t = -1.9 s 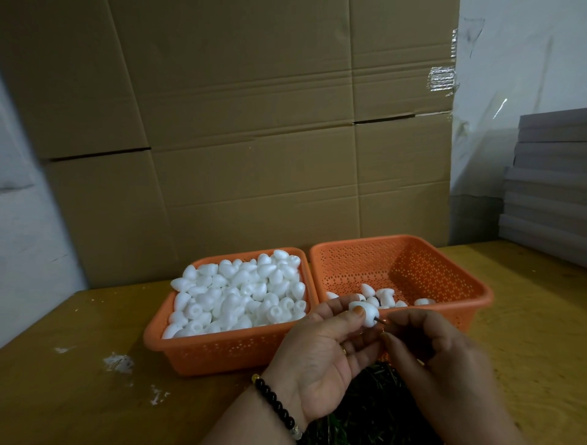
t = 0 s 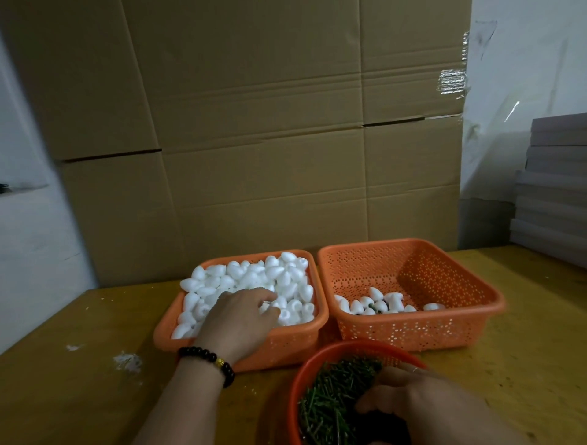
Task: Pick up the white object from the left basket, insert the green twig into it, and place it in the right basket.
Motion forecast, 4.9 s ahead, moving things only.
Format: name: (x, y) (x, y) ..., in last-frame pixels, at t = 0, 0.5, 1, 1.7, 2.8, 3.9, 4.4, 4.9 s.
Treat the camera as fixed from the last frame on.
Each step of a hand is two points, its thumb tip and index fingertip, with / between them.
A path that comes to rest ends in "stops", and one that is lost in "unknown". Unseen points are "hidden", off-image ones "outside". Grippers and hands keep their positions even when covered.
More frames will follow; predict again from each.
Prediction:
white foam bud: hidden hidden (284, 293) (327, 304) (330, 282) (365, 315) (374, 322) (379, 325)
left hand: (275, 303)/(276, 291) (310, 305)/(291, 327) (277, 299)/(292, 277) (333, 313)/(334, 293) (331, 264)/(342, 288) (374, 321)/(380, 311) (383, 333)/(390, 320) (390, 336)/(396, 325)

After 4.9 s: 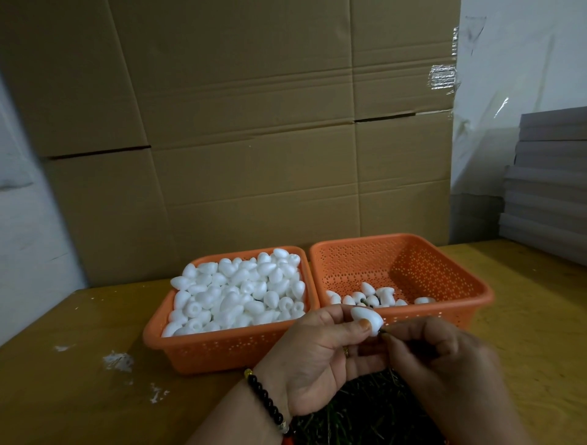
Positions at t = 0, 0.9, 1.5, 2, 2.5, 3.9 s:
white foam bud: (368, 319) (369, 322) (368, 321) (364, 316) (348, 296) (345, 304)
green twig: (383, 332) (383, 333) (382, 332) (382, 324) (357, 310) (326, 306)
left hand: (379, 329)/(385, 319) (379, 331)/(387, 317) (377, 330)/(387, 317) (371, 320)/(383, 316) (349, 304)/(369, 288) (352, 318)/(343, 289)
right hand: (378, 345)/(386, 342) (384, 346)/(387, 345) (382, 345)/(383, 335) (375, 351)/(383, 323) (373, 351)/(386, 317) (368, 358)/(377, 323)

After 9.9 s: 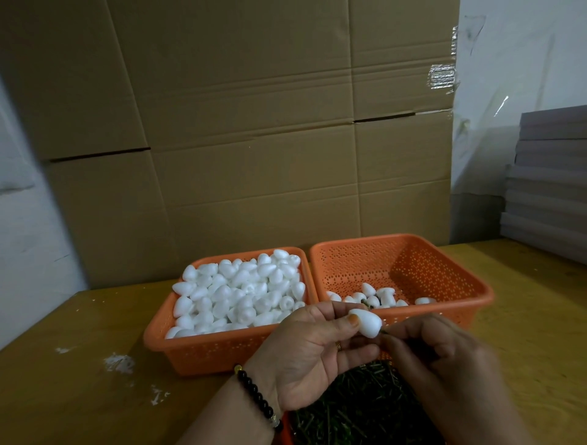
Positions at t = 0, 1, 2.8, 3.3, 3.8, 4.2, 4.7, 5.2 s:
white foam bud: hidden hidden hidden (261, 294) (295, 286) (323, 287) (320, 278) (345, 304)
left hand: (365, 326)/(373, 313) (359, 320)/(371, 310) (267, 303)/(270, 306) (261, 291)/(271, 273) (295, 286)/(306, 268) (319, 289)/(335, 272) (319, 279)/(333, 264) (350, 301)/(359, 296)
right hand: (380, 340)/(383, 336) (375, 357)/(380, 327) unknown

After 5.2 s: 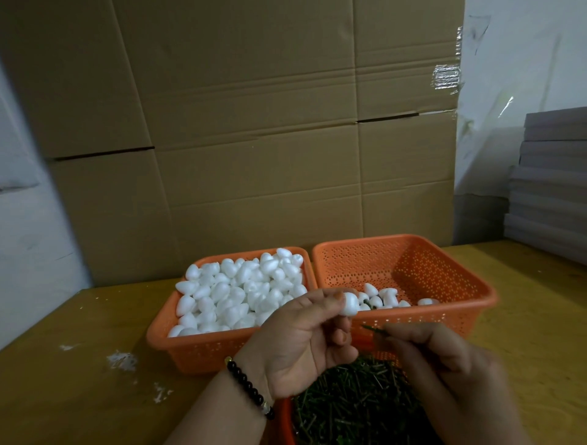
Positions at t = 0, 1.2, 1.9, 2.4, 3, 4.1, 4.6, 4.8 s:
white foam bud: (348, 304) (366, 326) (365, 328) (360, 318) (348, 294) (329, 292) hidden hidden
green twig: (374, 329) (384, 333) (383, 333) (381, 332) (362, 283) (338, 280) hidden hidden
left hand: (353, 301)/(362, 296) (376, 331)/(384, 332) (378, 334)/(384, 331) (372, 331)/(383, 315) (354, 304)/(354, 286) (333, 294)/(341, 294) (326, 298)/(326, 279) unknown
right hand: (390, 347)/(383, 328) (392, 343)/(385, 331) (386, 338)/(380, 330) (382, 353)/(391, 310) (381, 355)/(390, 311) (370, 368)/(372, 331) (367, 380)/(364, 356) unknown

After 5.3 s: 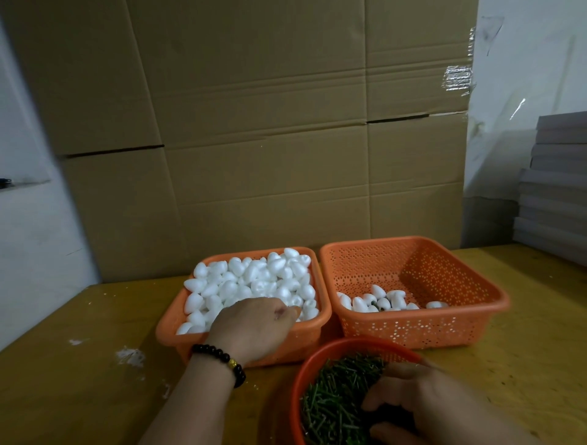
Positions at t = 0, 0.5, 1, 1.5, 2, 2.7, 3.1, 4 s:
white foam bud: hidden hidden (285, 291) (310, 296) (327, 295) (347, 306) (354, 312) (372, 331)

